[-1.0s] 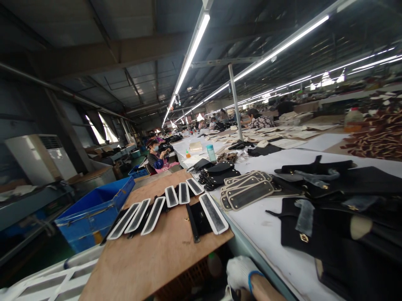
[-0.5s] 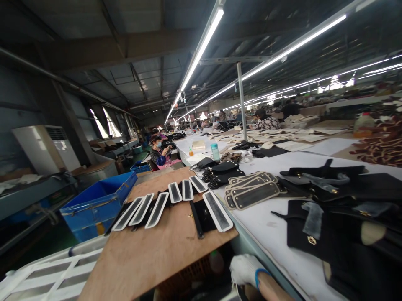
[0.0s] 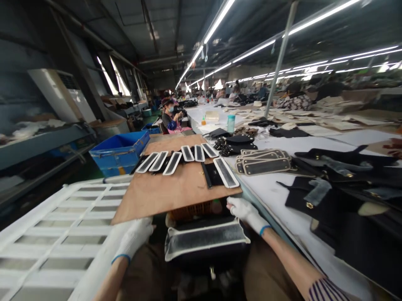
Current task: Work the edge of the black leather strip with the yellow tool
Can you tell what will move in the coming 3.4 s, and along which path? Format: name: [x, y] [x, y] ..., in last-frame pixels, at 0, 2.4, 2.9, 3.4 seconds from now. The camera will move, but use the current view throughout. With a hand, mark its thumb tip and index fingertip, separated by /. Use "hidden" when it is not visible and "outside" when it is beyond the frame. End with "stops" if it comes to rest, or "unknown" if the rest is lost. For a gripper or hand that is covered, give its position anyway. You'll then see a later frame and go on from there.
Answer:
black leather piece with white-edged strip: [206, 240] [199, 245] [199, 249] [196, 251]

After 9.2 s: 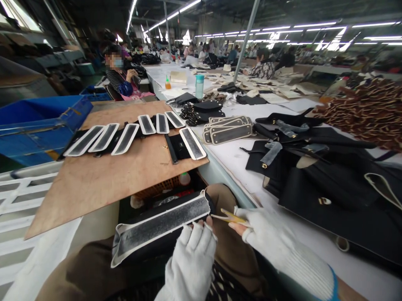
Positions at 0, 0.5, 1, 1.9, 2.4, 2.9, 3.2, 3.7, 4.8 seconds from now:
yellow forked tool: [235, 220] [223, 208] [224, 207] [222, 205] [222, 198] [208, 190] [207, 190] [208, 193] [210, 194]
right hand: [235, 221]/[232, 213] [232, 211]/[240, 213] [232, 208]/[237, 205] [231, 206]/[235, 205] [225, 189]/[230, 198] [201, 178]/[209, 181] [197, 174]/[206, 179] [194, 179]/[206, 181] [188, 181]/[200, 182]

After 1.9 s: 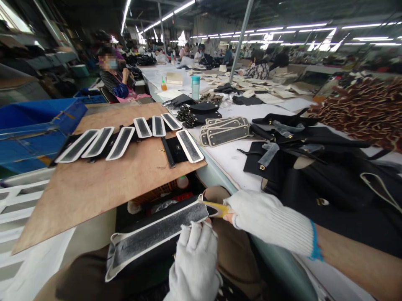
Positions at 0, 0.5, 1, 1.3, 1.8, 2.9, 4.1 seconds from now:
yellow forked tool: [221, 210] [220, 203] [206, 194] [205, 195] [206, 197] [208, 198] [210, 202]
left hand: [206, 253]/[211, 233] [208, 256]/[210, 229] [205, 242]/[194, 209] [210, 239]/[194, 204] [199, 228]/[187, 197] [212, 237]/[187, 200] [212, 238]/[189, 202]
right hand: [230, 211]/[234, 210] [223, 193]/[229, 202] [199, 182]/[207, 185] [194, 178]/[204, 182] [192, 183]/[204, 185] [186, 185]/[198, 186] [191, 187]/[204, 189]

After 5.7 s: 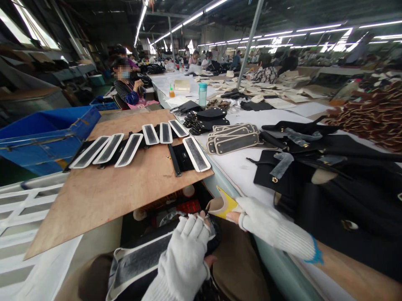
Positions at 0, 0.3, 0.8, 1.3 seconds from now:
yellow forked tool: [227, 206] [224, 208] [204, 210] [230, 204]
right hand: [232, 212]/[233, 211] [231, 212]/[233, 213] [223, 210]/[221, 210] [235, 208]/[240, 210]

